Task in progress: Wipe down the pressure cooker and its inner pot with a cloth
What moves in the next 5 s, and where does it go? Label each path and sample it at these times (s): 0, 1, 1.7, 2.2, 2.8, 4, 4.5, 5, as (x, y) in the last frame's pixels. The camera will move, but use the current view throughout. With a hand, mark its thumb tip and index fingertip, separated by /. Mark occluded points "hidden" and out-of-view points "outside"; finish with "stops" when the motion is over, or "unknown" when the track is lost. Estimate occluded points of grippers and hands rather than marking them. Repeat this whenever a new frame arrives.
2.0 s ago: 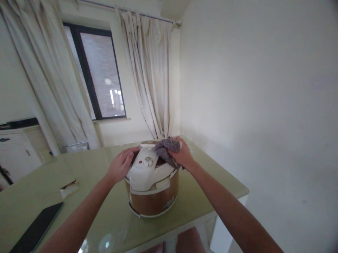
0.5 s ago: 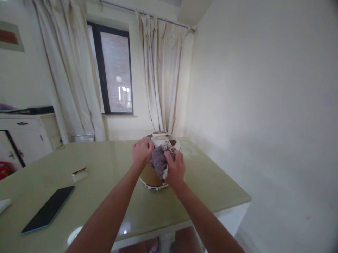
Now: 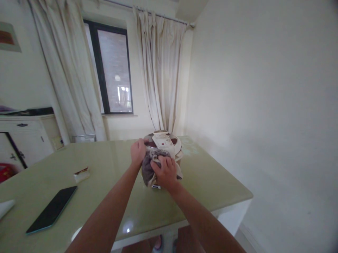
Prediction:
brown and white pressure cooker: (162, 159) (160, 157) (158, 160) (158, 165) (153, 159) (154, 161) (158, 164) (156, 165)
gray-purple patterned cloth: (156, 166) (173, 177) (159, 159) (151, 149) (174, 164) (165, 172) (147, 168) (146, 148)
left hand: (140, 139)/(149, 141) (148, 139)/(150, 144) (144, 139)/(147, 142) (135, 132)/(140, 130) (173, 169)/(176, 159) (161, 174)/(166, 172) (139, 169)/(142, 164) (145, 153)/(142, 143)
right hand: (152, 168)/(150, 162) (175, 171)/(173, 166) (159, 165)/(158, 150) (148, 150)/(149, 134) (152, 135)/(150, 134) (152, 134)/(148, 134) (153, 133)/(153, 133) (149, 133)/(148, 132)

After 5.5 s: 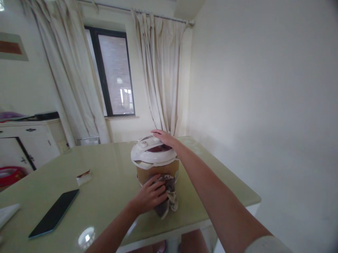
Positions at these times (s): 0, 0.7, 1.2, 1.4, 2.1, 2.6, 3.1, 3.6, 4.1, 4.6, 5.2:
gray-purple patterned cloth: (165, 195) (171, 152) (164, 195) (152, 193) (171, 166) (174, 171) (164, 176) (134, 172) (137, 152) (177, 169) (176, 172)
left hand: (163, 194)/(164, 196) (166, 156)/(168, 147) (161, 197)/(163, 195) (146, 191)/(149, 191) (165, 167)/(170, 160) (170, 171)/(173, 168) (159, 174)/(161, 177) (125, 167)/(128, 162) (133, 153)/(135, 148) (174, 176)/(178, 167) (178, 176)/(180, 169)
right hand: (153, 134)/(149, 133) (153, 134)/(150, 132) (154, 135)/(151, 132) (154, 135)/(151, 133) (153, 134)/(150, 132) (154, 134)/(150, 133) (153, 140)/(149, 135) (145, 141)/(147, 135) (150, 137)/(155, 132) (155, 136)/(154, 139) (155, 134)/(155, 139)

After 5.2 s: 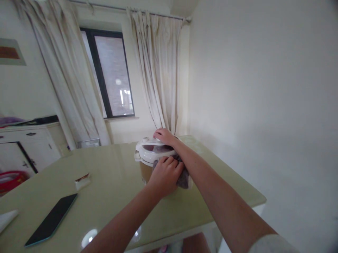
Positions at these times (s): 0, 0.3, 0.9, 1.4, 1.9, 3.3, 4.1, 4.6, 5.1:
gray-purple patterned cloth: (176, 173) (177, 174) (173, 177) (163, 172) (170, 155) (155, 148) (162, 173) (140, 177) (168, 181)
left hand: (178, 177)/(180, 169) (172, 181)/(173, 167) (168, 178)/(171, 167) (155, 167)/(161, 157) (176, 164)/(172, 150) (154, 145)/(149, 143) (158, 178)/(156, 173) (142, 176)/(141, 172) (166, 187)/(169, 178)
right hand: (154, 134)/(153, 138) (154, 134)/(154, 138) (153, 134)/(153, 138) (152, 132)/(153, 138) (159, 122)/(155, 134) (160, 121)/(155, 134) (159, 123)/(155, 133) (158, 124)/(155, 133) (157, 125)/(155, 133)

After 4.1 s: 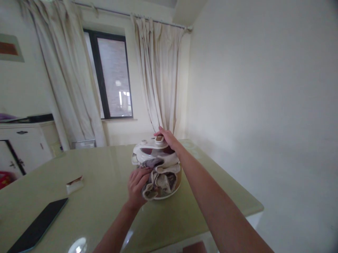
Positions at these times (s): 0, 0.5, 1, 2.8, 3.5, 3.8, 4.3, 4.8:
gray-purple patterned cloth: (160, 177) (137, 181) (165, 186) (166, 156) (158, 166) (135, 160) (135, 158) (154, 150)
left hand: (155, 182)/(154, 177) (139, 180)/(138, 175) (163, 192)/(167, 182) (174, 168)/(170, 157) (154, 168)/(156, 168) (132, 165)/(134, 163) (138, 168)/(139, 153) (156, 145)/(151, 146)
right hand: (159, 126)/(154, 135) (158, 126)/(154, 136) (157, 127)/(154, 136) (155, 133)/(154, 138) (147, 134)/(150, 139) (143, 134)/(152, 136) (152, 134)/(159, 139) (163, 123)/(158, 134)

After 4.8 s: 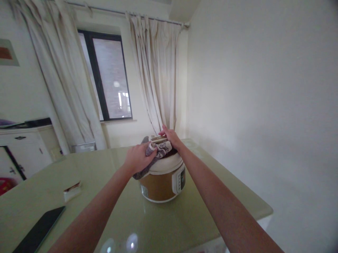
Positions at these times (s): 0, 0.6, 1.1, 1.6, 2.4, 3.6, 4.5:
gray-purple patterned cloth: (153, 153) (157, 202) (167, 197) (141, 170) (159, 152) (167, 144) (160, 169)
left hand: (155, 147)/(151, 149) (149, 204)/(157, 201) (168, 203)/(175, 199) (139, 167)/(137, 168) (163, 151)/(159, 149) (147, 150)/(150, 145) (145, 149)/(151, 145)
right hand: (162, 124)/(158, 135) (153, 135)/(155, 140) (154, 135)/(155, 140) (154, 134)/(155, 139) (167, 122)/(161, 131) (162, 146)/(172, 137) (157, 178)/(161, 163)

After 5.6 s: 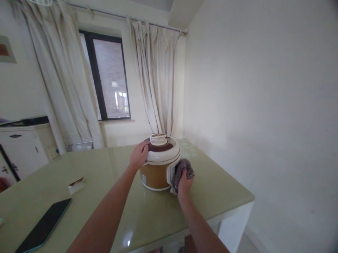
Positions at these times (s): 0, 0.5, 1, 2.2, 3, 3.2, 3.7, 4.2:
gray-purple patterned cloth: (182, 174) (177, 159) hidden (149, 198) stops
left hand: (147, 145)/(151, 143) (145, 144)/(149, 142) (128, 150)/(131, 147) (136, 153)/(139, 152) stops
right hand: (185, 169)/(185, 166) (177, 156)/(183, 153) unknown

